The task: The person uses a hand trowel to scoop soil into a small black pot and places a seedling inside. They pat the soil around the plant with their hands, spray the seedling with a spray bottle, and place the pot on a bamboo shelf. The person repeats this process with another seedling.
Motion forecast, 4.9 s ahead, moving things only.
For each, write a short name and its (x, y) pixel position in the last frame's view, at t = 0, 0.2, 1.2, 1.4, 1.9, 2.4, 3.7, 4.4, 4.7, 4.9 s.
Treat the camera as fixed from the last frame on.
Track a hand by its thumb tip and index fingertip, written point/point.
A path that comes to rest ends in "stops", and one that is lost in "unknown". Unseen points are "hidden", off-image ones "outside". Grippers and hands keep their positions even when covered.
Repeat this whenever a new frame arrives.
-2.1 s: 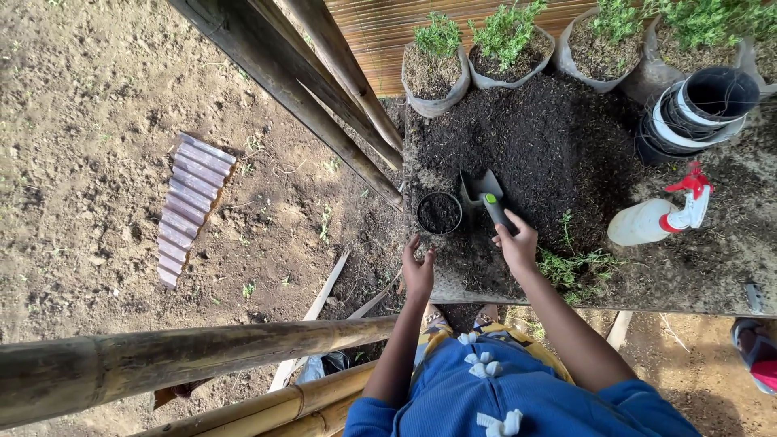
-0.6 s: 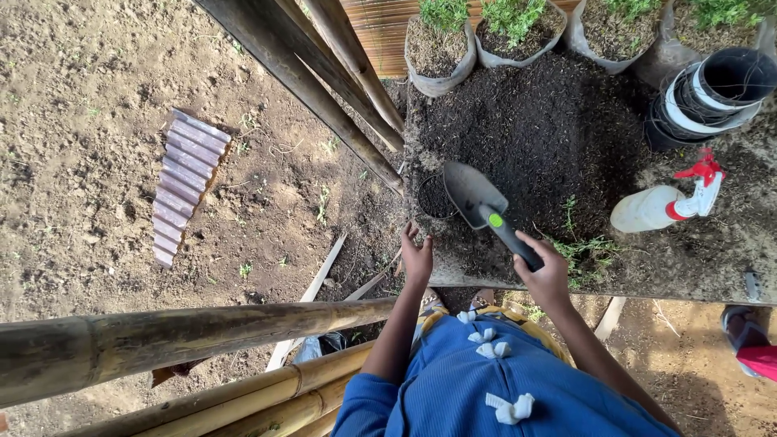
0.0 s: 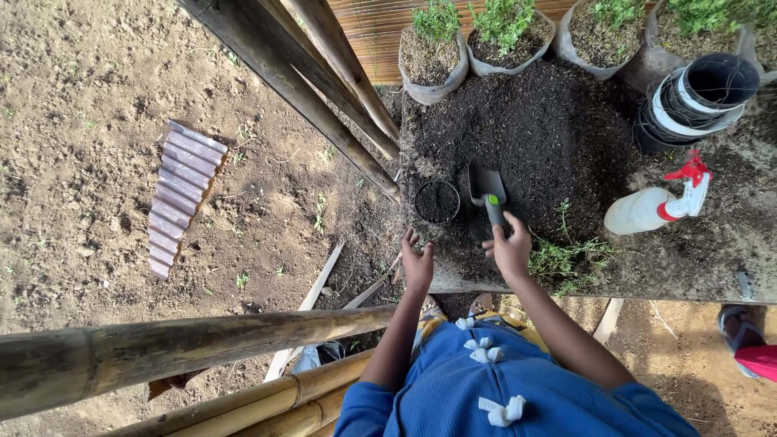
hand trowel with green-marked handle: (492, 200) (491, 187) (489, 219) (476, 225) (498, 222) (483, 220) (499, 217) (505, 206) (480, 226) (488, 221)
left hand: (430, 243)/(411, 229) (425, 244)/(408, 231) (433, 226)/(418, 213) (433, 226)/(418, 213) (428, 230)/(412, 214) (416, 213)/(422, 213) (415, 238)/(411, 225) (423, 239)/(410, 221) stops
right hand: (495, 227)/(504, 216) (494, 212)/(502, 200) (515, 261)/(514, 238) (506, 263)/(504, 240) (523, 269)/(525, 244) (509, 263)/(511, 238) (518, 252)/(521, 235) (523, 247)/(526, 225) (514, 263)/(506, 241) (521, 258)/(509, 237)

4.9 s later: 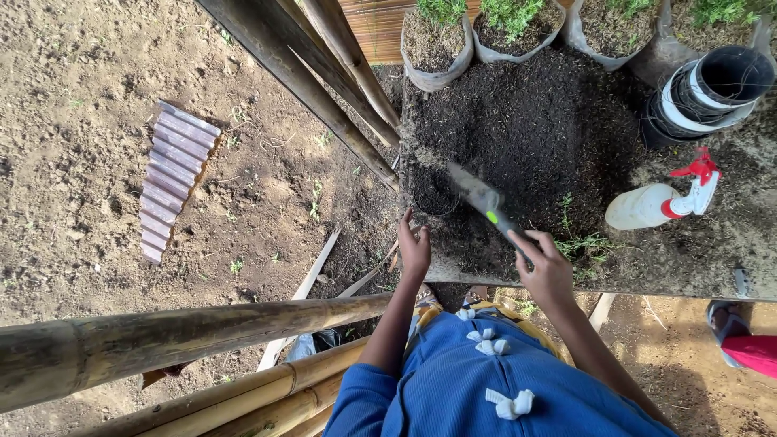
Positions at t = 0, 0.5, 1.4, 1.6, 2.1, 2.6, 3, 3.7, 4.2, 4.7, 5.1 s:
hand trowel with green-marked handle: (489, 214) (469, 214) (476, 214) (499, 210) (495, 216) (472, 212) (478, 211) (505, 196) (492, 195) stops
left hand: (423, 228)/(410, 208) (425, 230)/(412, 210) (421, 234)/(407, 215) (419, 233)/(406, 215) (419, 233)/(407, 214) (421, 233)/(409, 215) (418, 234)/(405, 215) (432, 242)/(404, 198) (429, 237)/(416, 187) (428, 233)/(429, 178) (425, 246)/(402, 213)
right hand: (521, 252)/(510, 231) (500, 250)/(496, 229) (508, 254)/(506, 233) (523, 254)/(524, 232) (518, 256)/(520, 235) (502, 253)/(499, 231) (510, 251)/(505, 231) (518, 244)/(521, 221) (454, 229)/(464, 197) (475, 232)/(478, 202) (573, 265)/(577, 235)

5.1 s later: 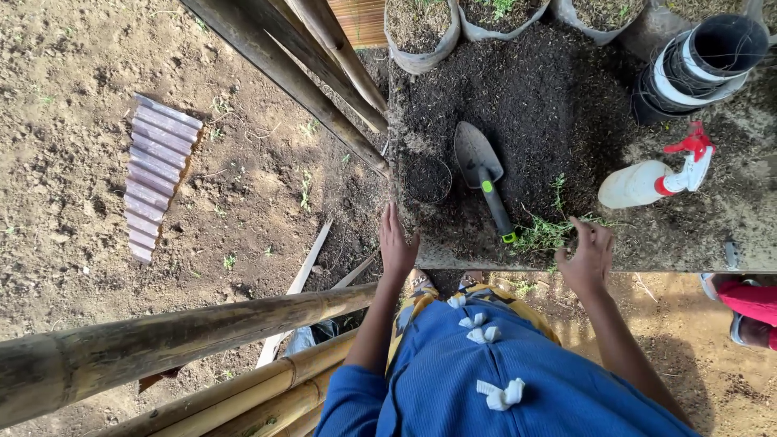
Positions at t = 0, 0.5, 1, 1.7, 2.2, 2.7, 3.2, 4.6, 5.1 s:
bunch of green cuttings: (546, 234) (544, 221) stops
leafy green seedling: hidden hidden hidden (547, 198) (554, 188) (589, 193) (520, 175) (424, 174) (419, 173)
left hand: (418, 235)/(393, 203) (418, 256)/(397, 226) (417, 259)/(395, 228) (416, 262)/(395, 232) (413, 262)/(392, 233) (419, 254)/(401, 229) (423, 251)/(413, 227) (410, 188)/(411, 173) (415, 184)/(412, 179)
right hand: (567, 247)/(570, 218) (556, 229)/(562, 220) (559, 224)/(562, 213) (552, 207)/(547, 195) (549, 179)/(551, 179) (608, 184)/(608, 176) (527, 212)/(521, 201) (427, 178)/(428, 174) (427, 178)/(428, 174)

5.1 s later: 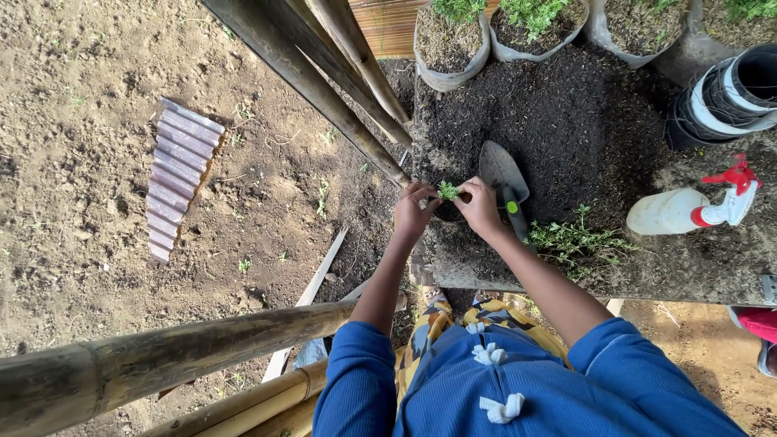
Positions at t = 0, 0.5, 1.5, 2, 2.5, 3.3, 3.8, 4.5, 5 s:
thin green seedling: hidden hidden (607, 208) (625, 207) (488, 195) (459, 196) (464, 198) stops
left hand: (441, 202)/(438, 197) (441, 203)/(435, 198) (432, 251)/(427, 237) (432, 254)/(427, 239) (438, 235)/(429, 212) (443, 238)/(440, 201) (442, 239)/(444, 201) (432, 223)/(444, 205) (433, 225)/(443, 203)
right hand: (453, 195)/(454, 192) (460, 203)/(461, 191) (599, 217)/(603, 217) (612, 210)/(615, 219) (482, 197)/(485, 196) (456, 201)/(462, 190) stops

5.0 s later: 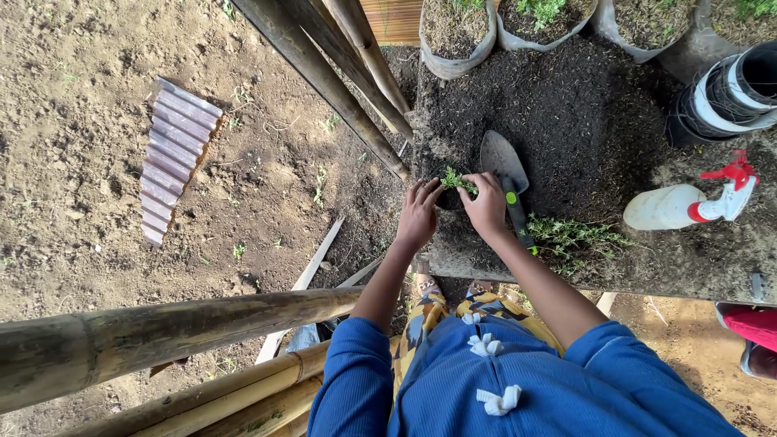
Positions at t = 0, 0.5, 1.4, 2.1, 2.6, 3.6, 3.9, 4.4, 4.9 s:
left hand: (431, 211)/(442, 189) (446, 192)/(442, 186) (440, 198)/(440, 172) (445, 203)/(437, 197) (442, 203)/(446, 182) (434, 217)/(442, 197) (440, 221)/(449, 195) (440, 222)/(443, 198) (446, 213)/(439, 190)
right hand: (459, 190)/(464, 180) (466, 183)/(474, 177) (457, 215)/(461, 189) (457, 199)/(458, 182) (459, 201)/(462, 192) (460, 220)/(457, 194) (457, 220)/(451, 196) (453, 223)/(444, 200) (465, 218)/(459, 191)

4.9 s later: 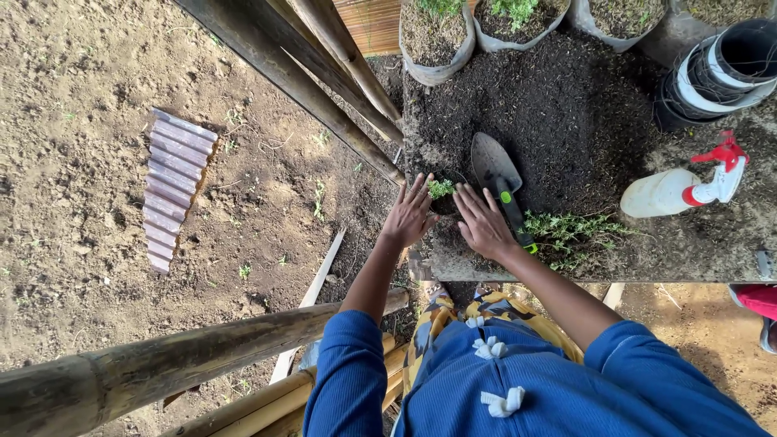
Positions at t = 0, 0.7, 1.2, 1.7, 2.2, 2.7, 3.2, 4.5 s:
white spray bottle with red trigger: (674, 192) (674, 192) (674, 192) (674, 192) (674, 192) (672, 197) (675, 193) (536, 291)
left hand: (439, 217)/(430, 195) (440, 216)/(433, 182) (440, 221)/(430, 191) (435, 227)/(430, 198) (433, 271)/(423, 247) (474, 225)/(470, 208) (450, 256)/(444, 235) (424, 284)/(426, 267)
right hand: (458, 221)/(450, 195) (453, 198)/(451, 187) (453, 214)/(452, 186) (499, 236)/(497, 210) (685, 188)/(734, 164) (696, 180)/(704, 162) (709, 168)/(723, 168) (507, 267)/(511, 267)

